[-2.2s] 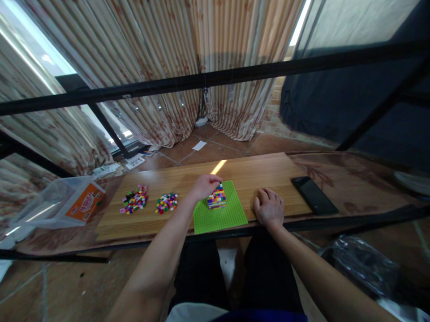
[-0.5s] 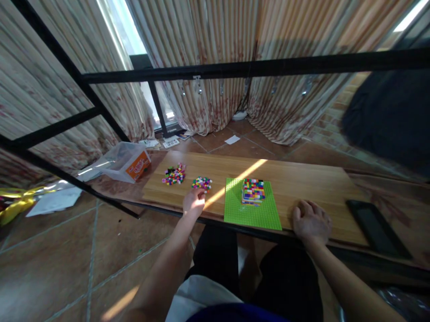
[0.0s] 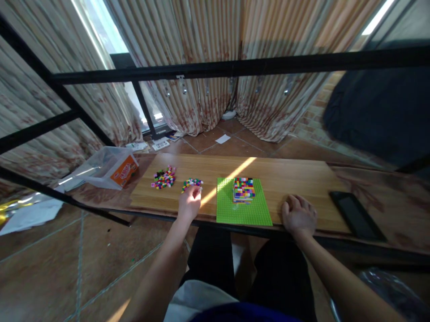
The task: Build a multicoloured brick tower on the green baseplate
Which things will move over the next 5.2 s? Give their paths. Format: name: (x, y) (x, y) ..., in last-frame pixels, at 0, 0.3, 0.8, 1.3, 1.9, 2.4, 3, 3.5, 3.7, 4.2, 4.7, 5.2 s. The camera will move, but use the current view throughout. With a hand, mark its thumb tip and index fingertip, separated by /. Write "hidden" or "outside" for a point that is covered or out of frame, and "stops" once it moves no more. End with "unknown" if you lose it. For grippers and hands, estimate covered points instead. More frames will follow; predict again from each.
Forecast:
small toy brick: (200, 189) (229, 181) (247, 177) (247, 176) hidden hidden hidden hidden hidden hidden hidden hidden
small toy brick: hidden hidden hidden hidden hidden hidden hidden hidden hidden (201, 189) (240, 176) (246, 176)
left hand: (200, 191)/(202, 191) (229, 185)/(232, 185) (247, 181)/(248, 182) (247, 181)/(249, 178) (244, 177)/(247, 176) (246, 179)/(248, 179) (246, 181)/(248, 179) (198, 187)/(200, 185) (192, 197)/(194, 194) (201, 194)/(203, 194) (239, 179)/(241, 180) (244, 181)/(247, 181)

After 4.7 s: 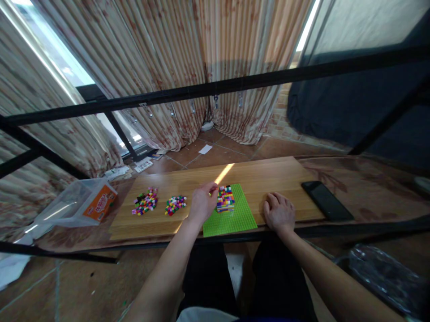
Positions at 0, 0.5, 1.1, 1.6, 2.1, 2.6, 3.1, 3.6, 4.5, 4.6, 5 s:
left hand: (217, 190)/(220, 191) (223, 191)/(226, 190) (223, 191)/(225, 189) (221, 192)/(224, 189) (222, 186)/(222, 182) (224, 187)/(226, 189) (224, 187)/(225, 188) (182, 209)/(185, 206) (181, 210)/(185, 209) (180, 212)/(184, 209) (185, 208)/(184, 207)

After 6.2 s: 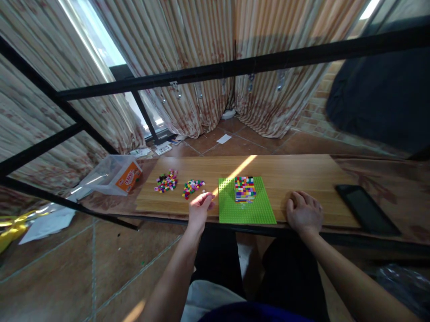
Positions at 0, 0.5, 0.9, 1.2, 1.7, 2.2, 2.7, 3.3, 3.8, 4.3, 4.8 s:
small pink toy brick: hidden hidden hidden hidden hidden hidden hidden (216, 180) (227, 180) (230, 179) (236, 176)
left hand: (212, 196)/(212, 196) (203, 198)/(202, 198) (202, 196)/(201, 197) (202, 198)/(200, 192) (201, 196)/(198, 195) (201, 189)/(201, 190) (200, 187)/(199, 188) (211, 179)/(216, 181) (230, 184)/(227, 181) (230, 183)/(231, 182) (235, 179)/(239, 180)

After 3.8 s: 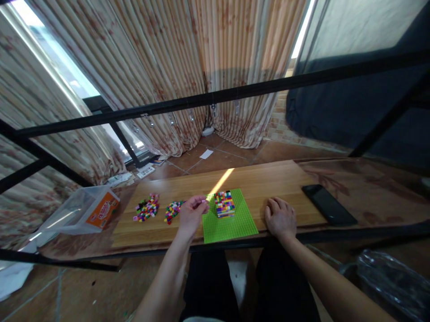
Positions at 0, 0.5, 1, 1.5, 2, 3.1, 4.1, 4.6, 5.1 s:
small pink toy brick: (206, 199) (209, 197) (214, 193) (219, 193) (222, 193) hidden hidden hidden hidden
left hand: (209, 203)/(206, 200) (210, 202)/(210, 200) (213, 196)/(218, 196) (217, 196)/(222, 197) (221, 197)/(222, 197) (218, 194)/(218, 191) (222, 194)/(224, 194) (206, 193)/(208, 189) (186, 216)/(188, 212)

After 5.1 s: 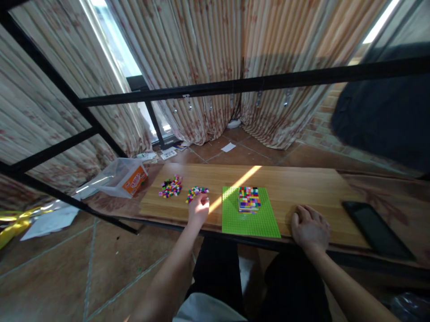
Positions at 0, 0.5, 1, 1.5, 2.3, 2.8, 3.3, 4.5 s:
small toy brick: hidden (210, 197) (239, 187) (246, 186) hidden hidden hidden hidden
left hand: (207, 201)/(209, 198) (211, 199)/(214, 201) (238, 191)/(242, 189) (244, 188)/(247, 188) (239, 188)/(241, 184) (245, 189)/(248, 187) (246, 189)/(248, 187) (208, 192)/(210, 193)

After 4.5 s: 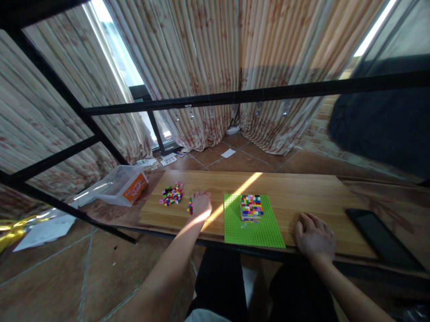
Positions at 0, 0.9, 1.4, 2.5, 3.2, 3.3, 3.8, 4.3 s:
left hand: (209, 199)/(211, 200) (242, 197)/(243, 199) (245, 197)/(247, 199) (246, 196)/(241, 192) (248, 197)/(246, 195) (247, 197)/(246, 195) (208, 202)/(208, 203) (207, 199)/(209, 199)

